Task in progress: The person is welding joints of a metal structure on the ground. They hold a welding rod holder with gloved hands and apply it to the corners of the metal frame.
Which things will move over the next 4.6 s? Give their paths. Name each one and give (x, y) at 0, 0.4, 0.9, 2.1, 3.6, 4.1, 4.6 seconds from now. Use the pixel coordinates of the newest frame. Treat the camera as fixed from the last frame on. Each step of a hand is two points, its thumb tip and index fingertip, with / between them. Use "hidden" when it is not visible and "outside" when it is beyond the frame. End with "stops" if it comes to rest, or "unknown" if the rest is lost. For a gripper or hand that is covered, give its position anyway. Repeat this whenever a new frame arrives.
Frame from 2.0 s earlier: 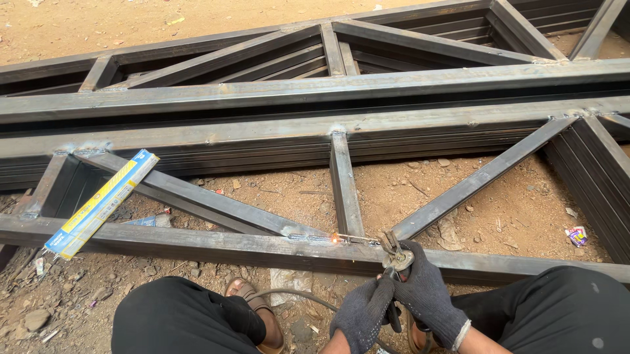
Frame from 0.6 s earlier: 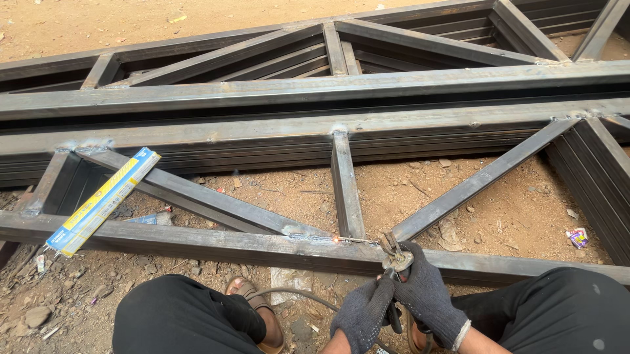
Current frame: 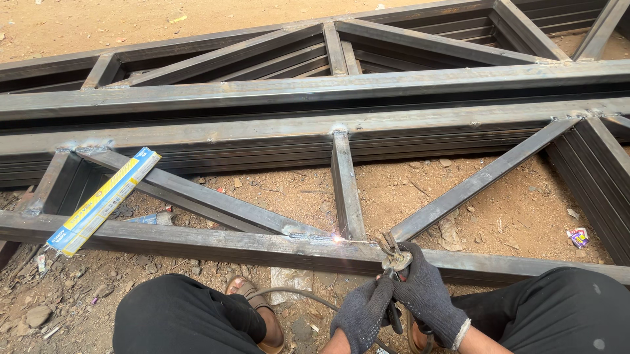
right hand: (376, 281)/(401, 250) (379, 274)/(402, 243) (376, 278)/(401, 247) (376, 279)/(400, 249) (378, 276)/(403, 245) (374, 278)/(400, 247) (388, 259)/(389, 243)

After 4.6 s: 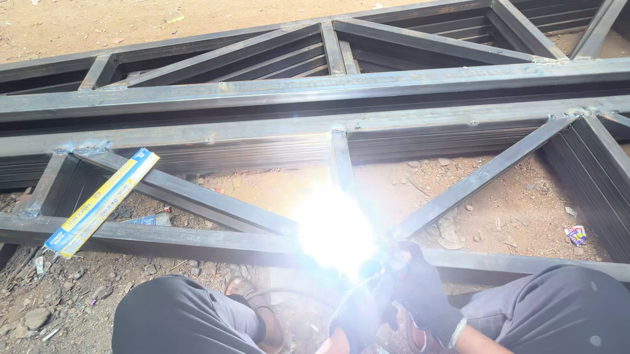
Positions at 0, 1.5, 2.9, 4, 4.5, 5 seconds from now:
right hand: (386, 259)/(387, 244) (374, 278)/(397, 249) (372, 281)/(396, 251) stops

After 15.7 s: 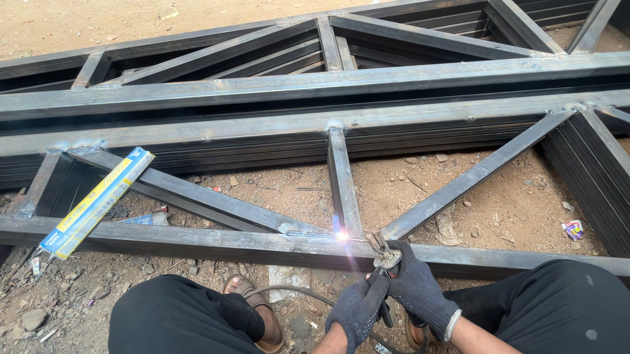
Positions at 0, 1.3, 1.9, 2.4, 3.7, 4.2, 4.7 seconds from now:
left hand: (383, 276)/(382, 302) (387, 273)/(383, 296) (384, 275)/(385, 299) (388, 274)/(383, 295) (390, 276)/(387, 289) (391, 271)/(386, 297) (389, 277)/(385, 299)

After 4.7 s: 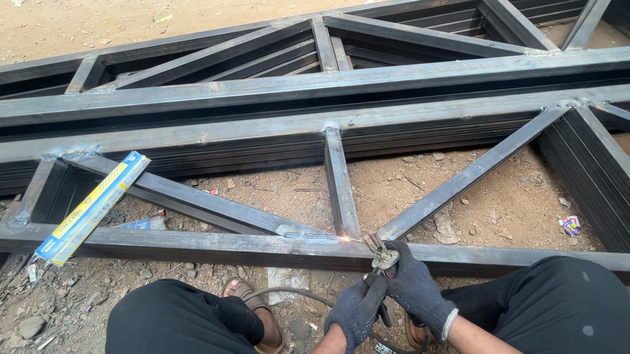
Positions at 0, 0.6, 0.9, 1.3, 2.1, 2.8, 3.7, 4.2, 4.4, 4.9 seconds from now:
welding electrode holder with rod: (384, 266) (384, 267) (383, 268) (383, 268) (386, 266) (394, 276) (397, 277) (362, 271) (420, 261) (391, 275)
left hand: (383, 278)/(380, 300) (383, 278)/(379, 295) (382, 280)/(375, 298) (382, 281)/(377, 295) (387, 283)/(383, 286) (388, 285)/(385, 285) (391, 281)/(380, 271) (386, 341)/(368, 330) (380, 309)/(367, 306) (379, 302)/(372, 292)
right hand: (368, 278)/(389, 247) (367, 279)/(388, 249) (364, 278)/(388, 250) (367, 277)/(389, 249) (379, 272)/(393, 250) (375, 273)/(395, 255) (391, 259)/(396, 263) (359, 297)/(365, 247) (417, 226)/(412, 236) (369, 276)/(394, 253)

